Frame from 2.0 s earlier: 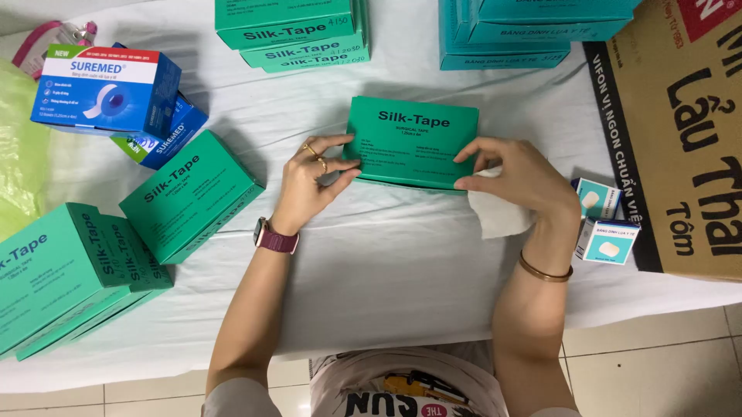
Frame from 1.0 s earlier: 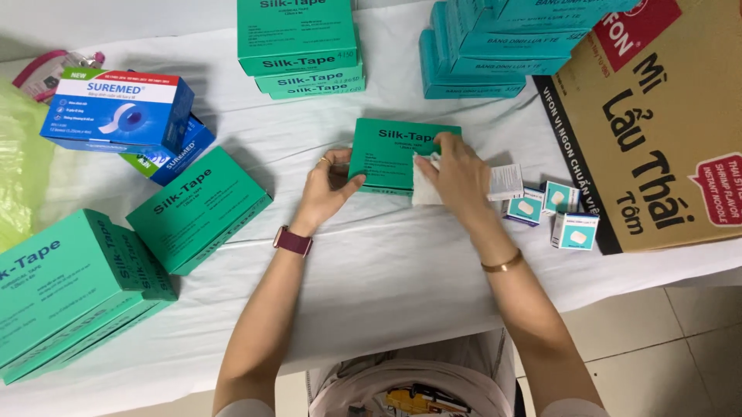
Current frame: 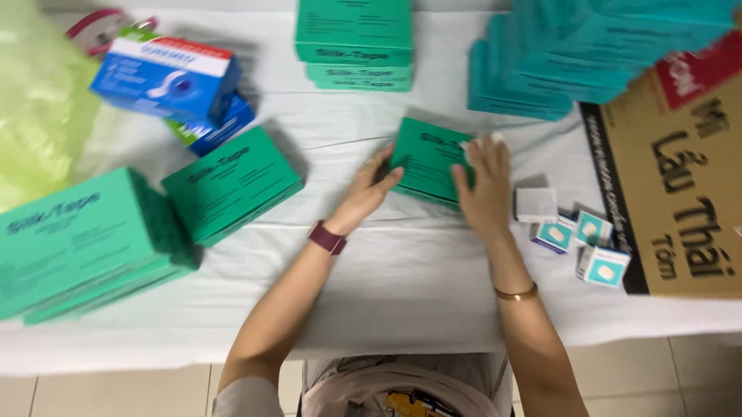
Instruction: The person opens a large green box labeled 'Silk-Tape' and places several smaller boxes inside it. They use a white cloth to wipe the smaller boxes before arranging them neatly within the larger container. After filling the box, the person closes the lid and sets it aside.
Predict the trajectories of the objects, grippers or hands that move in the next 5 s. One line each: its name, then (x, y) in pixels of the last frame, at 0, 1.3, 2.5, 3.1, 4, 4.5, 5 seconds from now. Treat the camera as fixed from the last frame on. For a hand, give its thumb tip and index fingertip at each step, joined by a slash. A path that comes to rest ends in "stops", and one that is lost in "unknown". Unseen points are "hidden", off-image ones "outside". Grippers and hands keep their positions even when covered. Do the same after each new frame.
green Silk-Tape carton: (435, 162) (432, 169) (244, 165) (251, 167) (255, 180) stops
white cloth: (485, 145) (455, 217) (443, 201) stops
left hand: (400, 171)/(394, 145) (400, 199)/(414, 176) (243, 189)/(234, 168) (276, 176)/(264, 152) (265, 384)/(249, 334) (248, 206)/(238, 98) (267, 184)/(245, 91)
right hand: (456, 168)/(472, 143) (482, 174)/(447, 180) (449, 177)/(435, 185) (442, 178)/(432, 186) (441, 186)/(438, 196) (442, 182)/(439, 192) (438, 183)/(445, 199)

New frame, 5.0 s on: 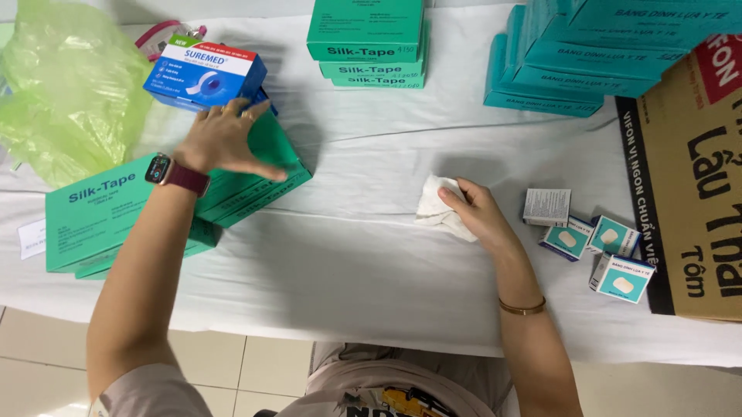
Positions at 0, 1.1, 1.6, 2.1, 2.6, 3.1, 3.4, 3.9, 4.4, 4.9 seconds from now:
white cloth: (443, 206) (495, 197) (444, 221) (458, 237) (465, 232) (436, 262) (458, 257) (494, 277) (483, 300) (485, 282)
green Silk-Tape carton with hinged lid: (366, 27) (382, 90) (425, 174) (470, 183) (458, 192) (422, 205) (442, 191) (461, 205) (446, 228) (462, 204)
left hand: (278, 182)/(265, 100) (330, 84)/(312, 67) (424, 183)/(376, 139) (443, 253)/(411, 143) (450, 262)/(451, 149) (397, 266)/(410, 165) (420, 256)/(428, 157) (450, 248)/(498, 188) (429, 269)/(489, 222) (458, 266)/(493, 181)
right hand: (440, 189)/(448, 205) (497, 170)/(498, 188) (415, 230)/(474, 165) (433, 239)/(494, 159) (439, 236)/(494, 150) (428, 264)/(452, 169) (438, 272)/(450, 210) (498, 251)/(561, 231) (482, 263)/(476, 263) (487, 265)/(550, 247)

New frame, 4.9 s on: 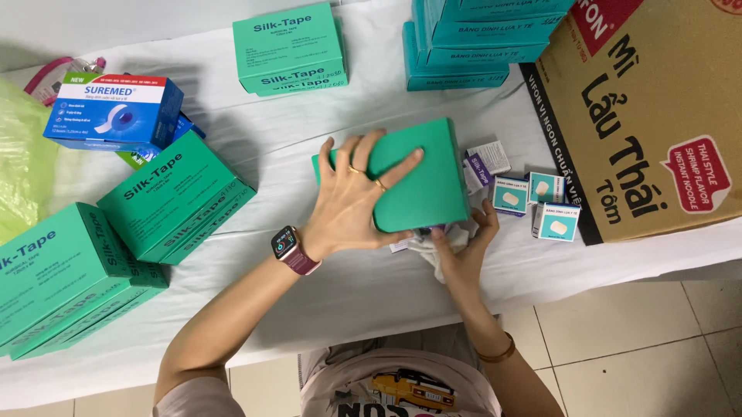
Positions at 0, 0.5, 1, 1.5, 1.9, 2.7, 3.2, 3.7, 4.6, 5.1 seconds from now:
white cloth: (438, 248) (434, 242) (432, 243) (430, 245) (440, 234) hidden hidden (410, 72) (399, 80) (398, 92)
green Silk-Tape carton with hinged lid: (397, 177) (390, 125) (280, 105) (350, 119) (350, 121) (356, 122) (360, 117) (356, 120) (349, 134) (354, 139)
small Silk-Tape box: hidden hidden hidden hidden hidden (289, 189) (289, 189) (289, 189) (295, 198) (318, 193)
left hand: (408, 237)/(419, 150) (396, 202)/(373, 100) (270, 122)/(282, 105) (339, 175)/(336, 156) (334, 176)/(314, 124) (324, 159)/(305, 149) (318, 145)/(300, 128) (336, 179)/(346, 173) (310, 234)/(303, 173) (325, 215)/(320, 174)
right hand: (437, 231)/(488, 202) (405, 245)/(465, 202) (411, 242)/(449, 205) (416, 239)/(441, 209) (425, 227)/(442, 202) (392, 158)/(378, 109) (392, 136)/(385, 120) (379, 44)/(383, 39) (387, 63)/(389, 44) (386, 92)/(370, 52)

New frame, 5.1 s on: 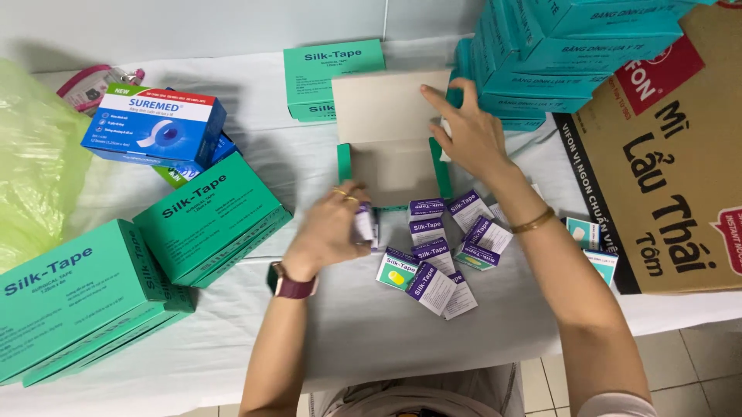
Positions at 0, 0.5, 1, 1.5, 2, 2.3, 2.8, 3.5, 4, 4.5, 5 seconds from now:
white cloth: (446, 130) (455, 146) (466, 141) (378, 191) (423, 189) (435, 204) (485, 171) (481, 159) (465, 176) (450, 175) (472, 166)
small Silk-Tape box: (363, 222) (377, 228) (376, 212) (376, 200) (420, 217) (425, 224) (419, 161) (440, 147) stops
small Silk-Tape box: (427, 208) (427, 208) (427, 208) (427, 208) (427, 208) (427, 208) (427, 208) (429, 204) (464, 196) (461, 199) (436, 170)
left hand: (362, 243)/(359, 202) (388, 257)/(382, 210) (387, 236)/(383, 195) (394, 220)/(375, 171) (412, 240)/(397, 200) (410, 249)/(411, 205) (402, 181)/(405, 142) (410, 219)/(401, 200) (446, 207)/(438, 169) (447, 221)/(459, 175) (424, 194)/(427, 146)
right hand: (433, 129)/(425, 90) (430, 140)/(437, 97) (452, 122)/(459, 108) (385, 210)/(368, 178) (433, 199)/(412, 185) (413, 237)/(411, 222) (478, 168)/(480, 167) (478, 159)/(473, 156) (448, 205)/(439, 186) (448, 197)/(440, 180) (467, 174)/(463, 168)

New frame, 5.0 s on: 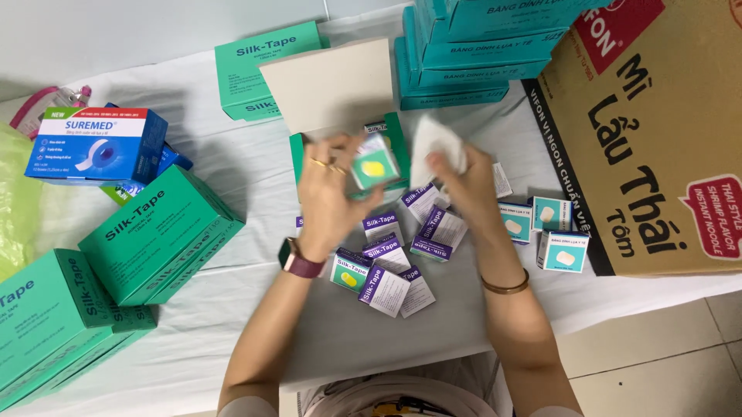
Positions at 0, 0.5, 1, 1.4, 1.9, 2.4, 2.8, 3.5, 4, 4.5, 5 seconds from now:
white cloth: (435, 148) (449, 131) (445, 135) (424, 146) (417, 154) (414, 192) (430, 200) (429, 152) (409, 163) (407, 171) (416, 175)
small Silk-Tape box: (374, 164) (388, 166) (397, 174) stops
small Silk-Tape box: (350, 272) (350, 272) (349, 269) (369, 219) (409, 184) (397, 181) (402, 173) (351, 147) (353, 135) hidden hidden
small Silk-Tape box: (430, 249) (430, 249) (430, 249) (430, 249) (430, 249) (430, 249) (430, 249) (430, 249) (429, 262) (437, 275) (437, 275)
left hand: (378, 187)/(368, 137) (366, 177)/(373, 156) (353, 270)/(347, 239) (362, 221)/(361, 206) (402, 208)/(398, 163) (400, 205)/(394, 154) (400, 202)/(378, 145) (349, 167)/(353, 124) (352, 156)/(338, 148) (346, 155)/(336, 145) (344, 161)/(347, 144)
right hand: (427, 159)/(427, 151) (450, 131)/(445, 137) (444, 138)/(442, 144) (428, 156)/(424, 150) (407, 183)/(402, 168) (401, 189)/(399, 171) (422, 170)/(405, 166) (427, 148)/(429, 150) (404, 173)/(406, 148) (406, 178)/(402, 158) (411, 178)/(408, 158)

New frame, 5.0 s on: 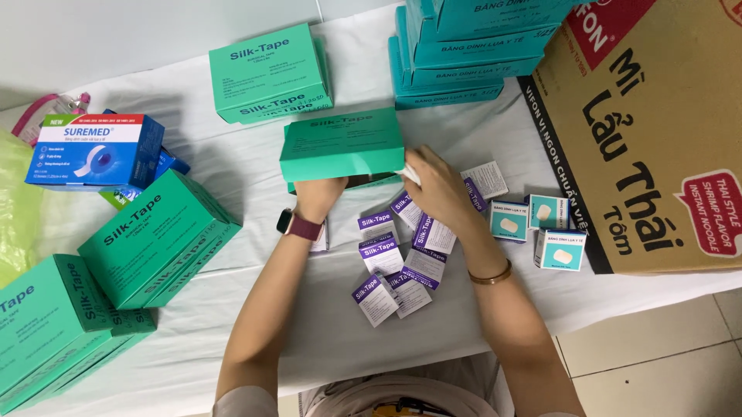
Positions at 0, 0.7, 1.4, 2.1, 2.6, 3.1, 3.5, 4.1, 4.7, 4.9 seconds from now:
white cloth: (410, 175) (403, 159) (392, 145) (412, 156) (404, 148) (392, 158) (429, 152) (416, 169) (426, 160) (427, 152)
green Silk-Tape carton with hinged lid: (342, 151) (340, 180) (350, 190) stops
small Silk-Tape box: (319, 239) (319, 239) (319, 239) (295, 265) (391, 189) (378, 183) (344, 192) (361, 203) stops
left hand: (340, 162)/(342, 145) (358, 226)/(368, 215) (293, 178)/(289, 169) (317, 283)/(305, 247) (388, 212)/(378, 154) (382, 207)/(385, 157) (350, 210)/(337, 172) (356, 223)/(355, 199) (390, 278)/(372, 252) (380, 262)/(372, 248)
right hand: (406, 177)/(402, 158) (398, 166)/(411, 103) (399, 155)/(389, 107) (412, 156)/(411, 136) (407, 173)/(393, 165) (391, 188)/(386, 179) (422, 152)/(424, 151) (406, 174)/(419, 165) (416, 162)/(424, 156) (420, 154)/(420, 147)

